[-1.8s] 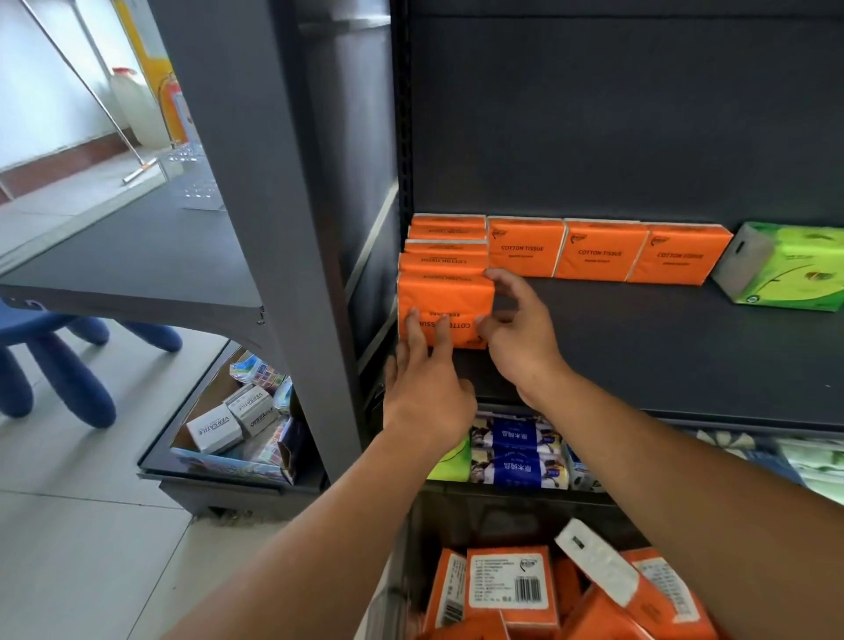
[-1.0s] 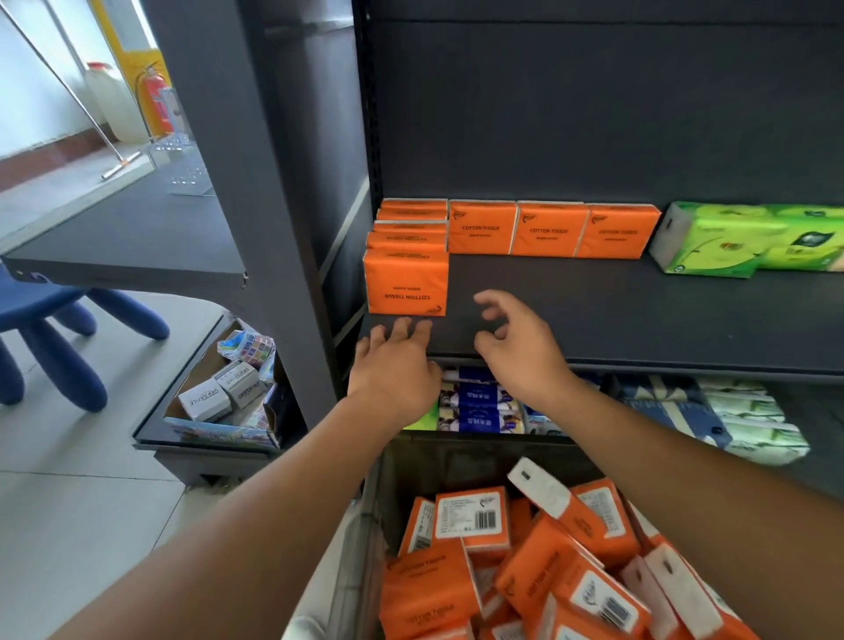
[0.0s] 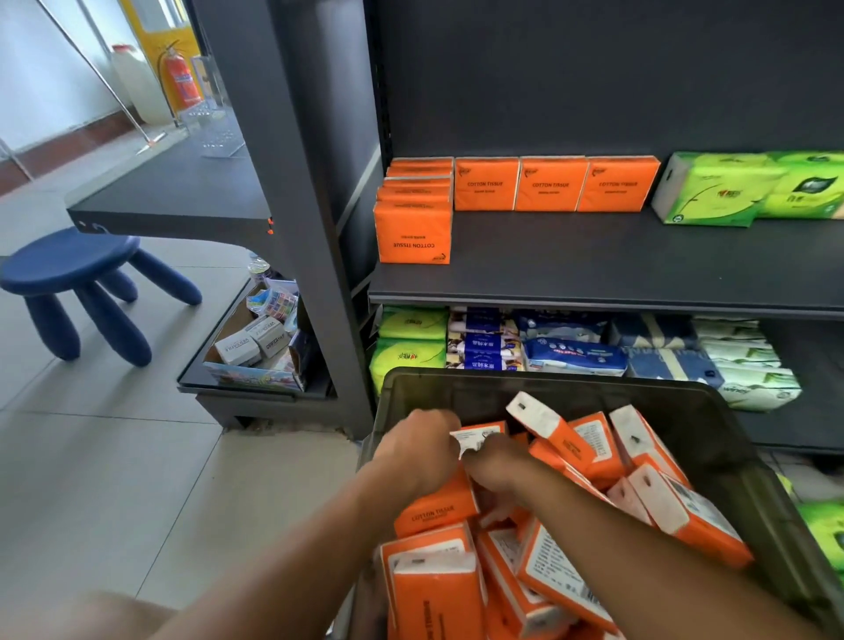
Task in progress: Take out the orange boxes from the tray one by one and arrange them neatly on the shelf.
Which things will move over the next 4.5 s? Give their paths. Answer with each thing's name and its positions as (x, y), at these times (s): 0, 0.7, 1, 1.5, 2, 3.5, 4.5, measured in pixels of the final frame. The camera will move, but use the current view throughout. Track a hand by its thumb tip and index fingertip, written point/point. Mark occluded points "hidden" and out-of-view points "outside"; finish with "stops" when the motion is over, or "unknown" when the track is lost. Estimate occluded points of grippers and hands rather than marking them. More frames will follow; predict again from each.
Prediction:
orange tissue pack: (438, 504) (426, 506) (462, 445) (519, 362) (471, 295) (413, 249) (412, 244)
left hand: (448, 435)/(463, 432) (437, 440)/(453, 439) (421, 427)/(439, 427) (485, 379)/(482, 362) (420, 313)/(423, 291) (427, 303)/(408, 250) (430, 302)/(417, 260)
right hand: (467, 451)/(476, 468) (453, 469)/(455, 477) (492, 431)/(493, 413) (565, 357)/(569, 320) (514, 277)/(524, 233) (438, 243)/(443, 209) (471, 265)/(473, 227)

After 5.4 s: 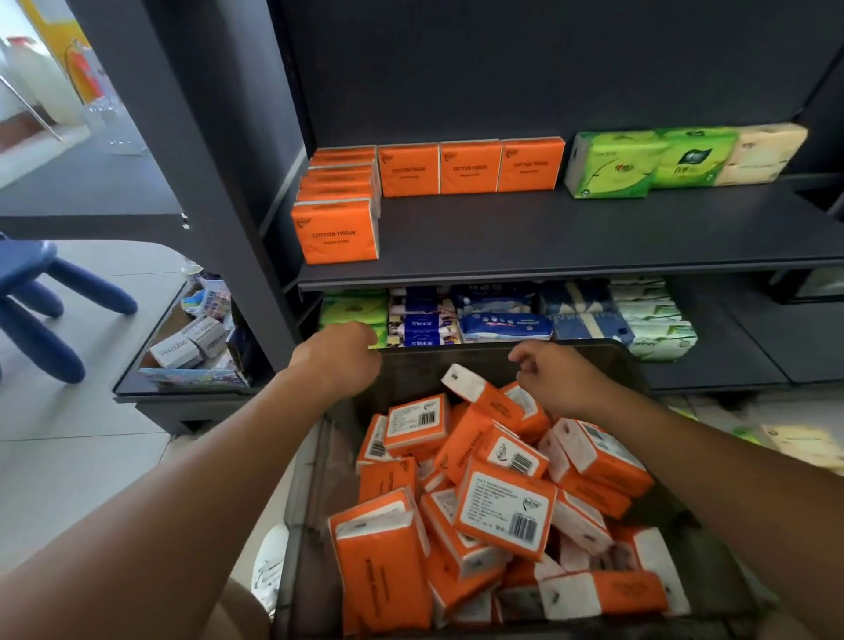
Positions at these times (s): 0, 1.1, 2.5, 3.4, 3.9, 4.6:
orange tissue pack: (483, 395) (472, 400) (461, 307) (334, 250) (334, 243) (331, 243)
left hand: (371, 347)/(375, 337) (442, 392)/(450, 376) (419, 326)/(426, 307) (332, 282)/(293, 231) (355, 310)/(317, 236) (360, 309)/(333, 247)
right hand: (520, 371)/(508, 353) (509, 436)/(499, 380) (506, 277)/(485, 274) (358, 246)/(368, 221) (356, 239)/(361, 213) (364, 255)/(390, 222)

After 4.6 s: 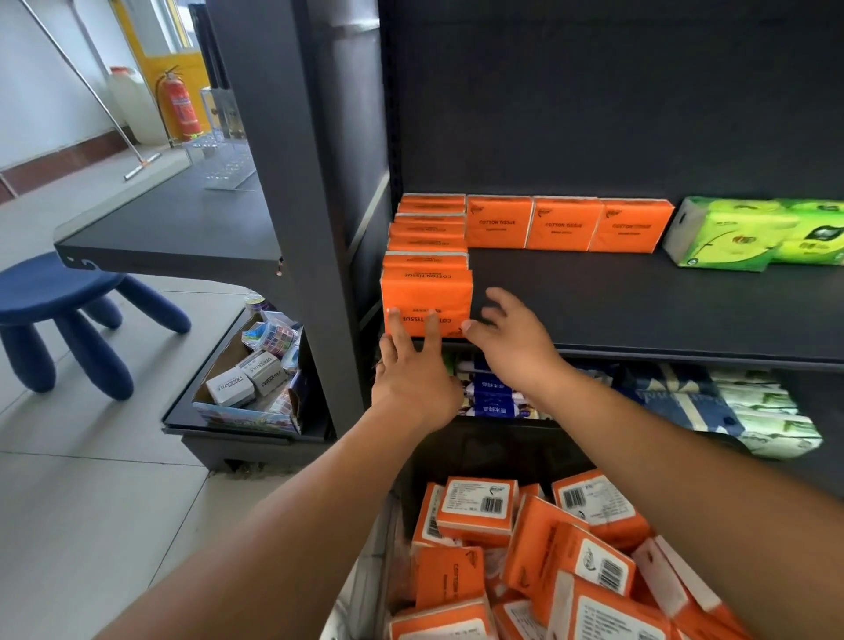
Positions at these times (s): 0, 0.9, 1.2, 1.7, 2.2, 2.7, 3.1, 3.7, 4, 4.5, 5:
orange tissue pack: (442, 629) (442, 629) (442, 629) outside outside (611, 449) (636, 412) (617, 370) (585, 318) (535, 275) (503, 242)
left hand: (452, 379)/(429, 306) (458, 456)/(455, 447) (481, 489)/(477, 494) (465, 503)/(468, 519) (466, 494)/(471, 502) (571, 544)/(601, 494) (608, 466)/(610, 439) (581, 387)/(588, 370) (552, 336)/(560, 329) (552, 323)/(514, 265) (538, 291)/(521, 260)
right hand: (464, 319)/(491, 283) (580, 464)/(568, 452) (574, 518)/(558, 506) outside/(446, 625) outside/(486, 606) (667, 460)/(656, 432) (700, 415)/(689, 377) (694, 363)/(688, 323) (638, 305)/(642, 268) (566, 278)/(574, 246) (535, 248)/(539, 214)

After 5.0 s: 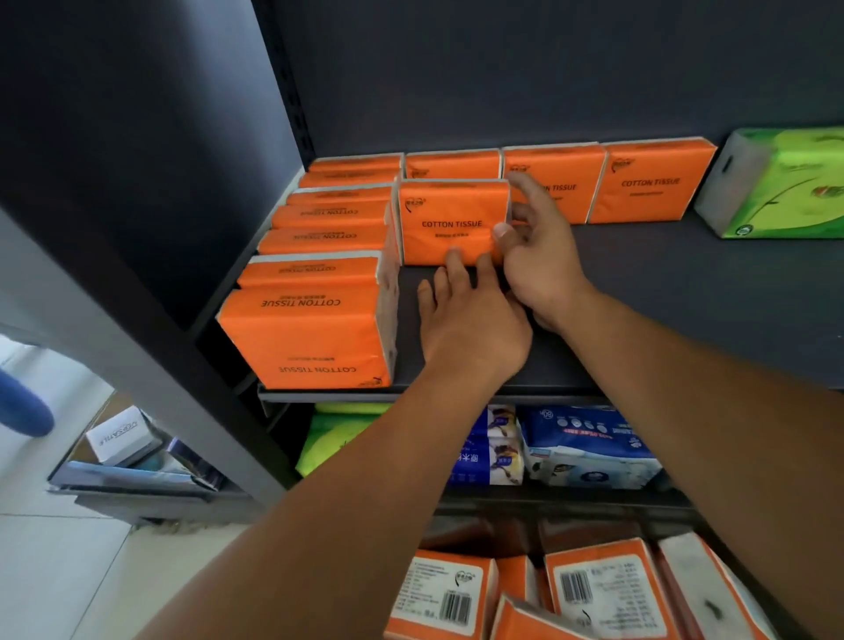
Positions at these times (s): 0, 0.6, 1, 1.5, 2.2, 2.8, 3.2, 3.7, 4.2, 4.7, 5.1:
orange tissue pack: (454, 222) (457, 205) (464, 198) stops
orange tissue pack: outside outside outside outside outside outside outside outside (639, 568) (600, 455) (560, 368)
left hand: (508, 293)/(484, 246) (499, 268)/(477, 233) (501, 281)/(478, 253) (538, 514)/(513, 467) outside outside outside outside (550, 571)/outside (499, 462)/(528, 475) (495, 435)/(498, 365)
right hand: (503, 226)/(507, 174) (496, 210)/(498, 181) (515, 228)/(526, 194) (725, 523)/(695, 464) outside outside outside outside/(720, 601) (760, 610)/(741, 458) (659, 511)/(681, 406) (620, 416)/(629, 313)

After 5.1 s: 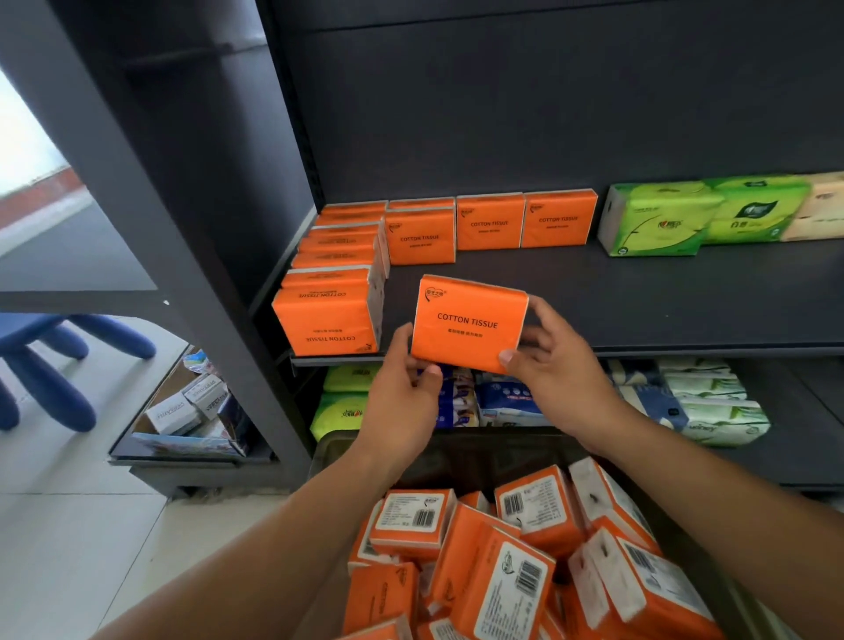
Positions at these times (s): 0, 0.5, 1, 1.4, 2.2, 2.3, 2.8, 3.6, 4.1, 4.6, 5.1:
orange tissue pack: (468, 325) (435, 280) (420, 256) (417, 249) stops
orange tissue pack: (506, 589) (506, 589) (506, 589) (506, 589) (506, 589) (506, 589) (506, 589) (504, 590) (502, 600) (490, 605) (489, 611)
left hand: (434, 364)/(436, 325) (433, 359)/(430, 308) (449, 307)/(438, 292) (447, 292)/(429, 274) (463, 347)/(449, 334) (469, 373)/(456, 369) (437, 550)/(432, 540) (420, 629)/(453, 563) (439, 629)/(467, 553) (458, 637)/(459, 538) outside/(454, 540)
right hand: (504, 352)/(509, 295) (465, 299)/(471, 265) (451, 274)/(454, 241) (450, 265)/(451, 234) (507, 350)/(500, 302) (537, 393)/(521, 349) (573, 576)/(545, 534) (541, 620)/(517, 543) (523, 594)/(504, 531) (527, 571)/(507, 559) (519, 572)/(516, 569)

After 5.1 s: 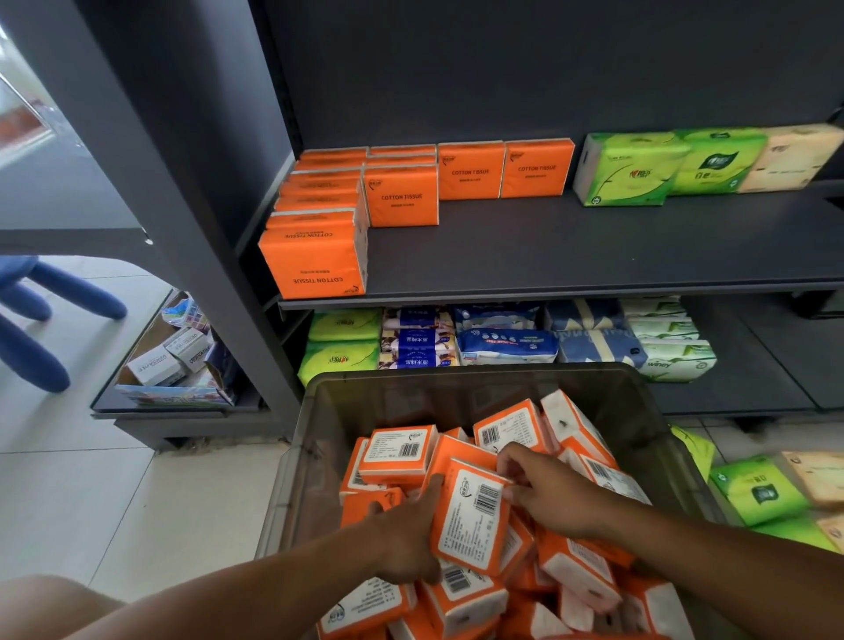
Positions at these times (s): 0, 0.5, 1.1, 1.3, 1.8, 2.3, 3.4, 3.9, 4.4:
orange tissue pack: (471, 516) (475, 417) (474, 319) (477, 306) (475, 280) (434, 232) (397, 206) (404, 212) (404, 212)
left hand: (445, 573)/(439, 463) (471, 473)/(449, 383) (429, 327)/(437, 313) (427, 314)/(434, 298) (430, 285)/(448, 272) (437, 292)/(430, 244) (434, 255)/(421, 236) (450, 305)/(439, 328) (406, 436)/(404, 461)
right hand: (497, 484)/(494, 481) (505, 370)/(495, 384) (521, 320)/(517, 315) (517, 327)/(521, 301) (510, 300)/(520, 256) (468, 244)/(477, 208) (438, 229)/(440, 201) (553, 315)/(541, 288) (530, 414)/(513, 404)

